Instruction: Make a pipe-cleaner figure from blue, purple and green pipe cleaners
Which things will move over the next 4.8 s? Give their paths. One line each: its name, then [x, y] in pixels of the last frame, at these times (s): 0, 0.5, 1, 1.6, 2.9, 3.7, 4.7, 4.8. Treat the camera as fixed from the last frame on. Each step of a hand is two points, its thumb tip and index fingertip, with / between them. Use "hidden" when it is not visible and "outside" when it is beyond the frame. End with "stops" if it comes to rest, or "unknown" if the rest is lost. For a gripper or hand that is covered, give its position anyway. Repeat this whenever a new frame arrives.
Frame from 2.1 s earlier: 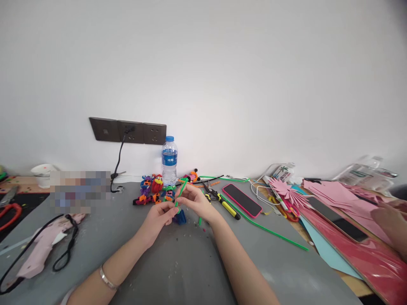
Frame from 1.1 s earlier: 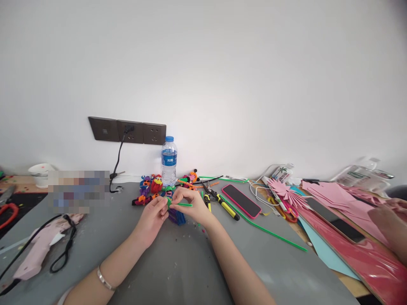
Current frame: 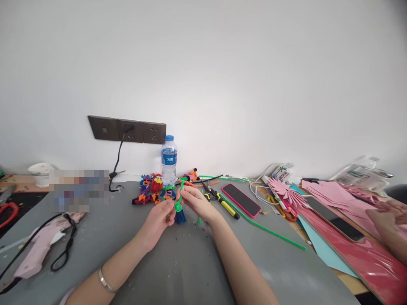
coiled green pipe cleaner: [179, 204] [180, 206] [178, 202] [172, 199] [172, 199] [178, 191] [184, 182] [180, 187]
blue pipe-cleaner piece: [180, 218] [180, 218] [180, 218] [180, 218] [180, 218] [180, 215] [171, 201] [168, 197]
left hand: [175, 202]/[176, 209] [184, 212]/[182, 218] [181, 207]/[176, 218] [169, 199]/[168, 207] [171, 199]/[168, 208] [183, 217]/[184, 210] [173, 205]/[174, 198] [172, 202]/[170, 195]
right hand: [181, 191]/[178, 200] [178, 197]/[179, 208] [178, 196]/[180, 197] [177, 197]/[179, 198] [175, 198]/[175, 198] [185, 184]/[184, 188] [193, 178]/[189, 181] [188, 181]/[185, 184]

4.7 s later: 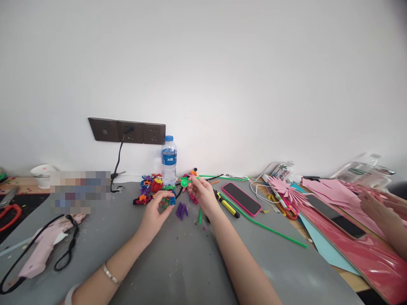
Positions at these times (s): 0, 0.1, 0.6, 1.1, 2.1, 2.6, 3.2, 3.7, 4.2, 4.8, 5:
coiled green pipe cleaner: [184, 182] [180, 187] [172, 192] [178, 190] [171, 196] [170, 195] [171, 197] [173, 196] [172, 197] [168, 198] [167, 197]
blue pipe-cleaner piece: [171, 201] [168, 197] [165, 194] [168, 194] [166, 196] [166, 197] [168, 199] [167, 199] [167, 198] [165, 198] [164, 196]
left hand: [174, 205]/[175, 198] [172, 202]/[171, 195] [171, 199]/[170, 191] [170, 198]/[170, 190] [172, 199]/[172, 192] [171, 197]/[172, 194] [171, 196]/[174, 193] [173, 202]/[172, 195] [173, 202]/[174, 194] [171, 198]/[171, 196] [170, 197]/[169, 191]
right hand: [193, 178]/[189, 181] [188, 181]/[185, 184] [175, 192]/[176, 191] [179, 188]/[180, 193] [171, 196]/[175, 199] [173, 193]/[175, 199] [172, 195]/[176, 199] [174, 193]/[179, 197] [174, 195]/[179, 199] [173, 196]/[176, 197] [172, 196]/[175, 197]

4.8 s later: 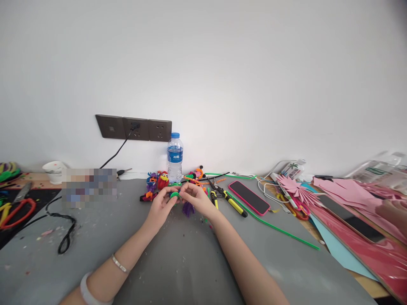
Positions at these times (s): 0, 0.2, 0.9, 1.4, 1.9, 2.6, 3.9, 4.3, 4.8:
coiled green pipe cleaner: [175, 195] [174, 194] [175, 195] [175, 196] [183, 188] [183, 201] [178, 201] [176, 199] [177, 197]
blue pipe-cleaner piece: [172, 195] [171, 193] [172, 194] [172, 195] [171, 202] [171, 206] [166, 201] stops
left hand: [177, 195]/[177, 193] [177, 195]/[175, 188] [177, 194]/[177, 191] [177, 194]/[177, 193] [181, 197]/[181, 199] [184, 202]/[183, 207] [179, 196]/[174, 205] stops
right hand: [179, 193]/[182, 195] [179, 194]/[181, 194] [178, 196]/[180, 194] [177, 199]/[172, 192] [187, 188]/[185, 187] [182, 195]/[185, 195] [178, 202]/[181, 204] [178, 199]/[182, 202] [177, 201]/[178, 201]

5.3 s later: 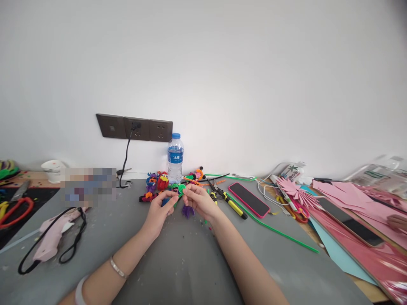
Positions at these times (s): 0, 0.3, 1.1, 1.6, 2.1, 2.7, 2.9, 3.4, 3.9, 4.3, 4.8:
coiled green pipe cleaner: [181, 190] [181, 192] [182, 199] [182, 197] [182, 190] [183, 192] [184, 191] [177, 201] [178, 200] [181, 196] [182, 199]
blue pipe-cleaner piece: [165, 202] [164, 204] [166, 205] [166, 201] [165, 195] [168, 204] [172, 199] [170, 201] [174, 199] [176, 196] [177, 198]
left hand: [177, 196]/[177, 198] [178, 199]/[178, 201] [180, 200]/[178, 205] [177, 195]/[179, 197] [172, 195]/[171, 186] [171, 190]/[175, 191] [173, 191]/[175, 192] [170, 199]/[170, 194] [174, 194]/[172, 191] [175, 194]/[172, 191] [177, 196]/[174, 196]
right hand: [183, 190]/[186, 194] [183, 191]/[188, 197] [185, 201]/[190, 203] [183, 200]/[188, 203] [185, 193]/[188, 195] [186, 193]/[183, 191] [187, 190]/[187, 191] [178, 201]/[181, 201] [179, 198]/[182, 199] [182, 195]/[185, 197] [182, 196]/[182, 195]

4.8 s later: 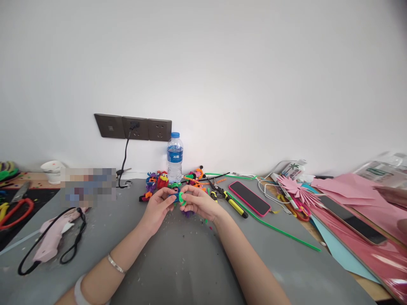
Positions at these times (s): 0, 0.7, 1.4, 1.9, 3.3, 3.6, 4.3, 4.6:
left hand: [176, 195]/[173, 195] [179, 201]/[179, 190] [180, 202]/[178, 192] [180, 202]/[179, 191] [177, 196]/[178, 188] [176, 198]/[179, 186] [178, 200]/[179, 193] [177, 199]/[178, 193]

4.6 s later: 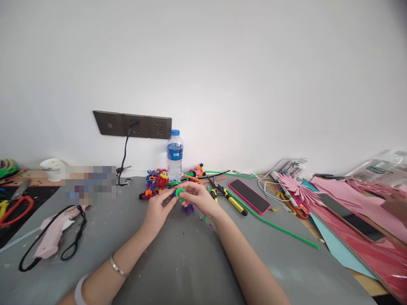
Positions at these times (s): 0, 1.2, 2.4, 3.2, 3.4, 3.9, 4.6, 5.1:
left hand: [177, 196]/[178, 191] [176, 199]/[176, 189] [178, 197]/[178, 195] [177, 194]/[177, 190] [178, 194]/[177, 190] [178, 197]/[177, 191] [175, 197]/[172, 193] [175, 196]/[170, 187]
right hand: [180, 194]/[177, 188] [179, 193]/[188, 197] [181, 193]/[185, 197] [182, 188]/[183, 191] [181, 190]/[183, 191] [180, 193]/[182, 191] [177, 196]/[181, 195] [177, 195]/[175, 189]

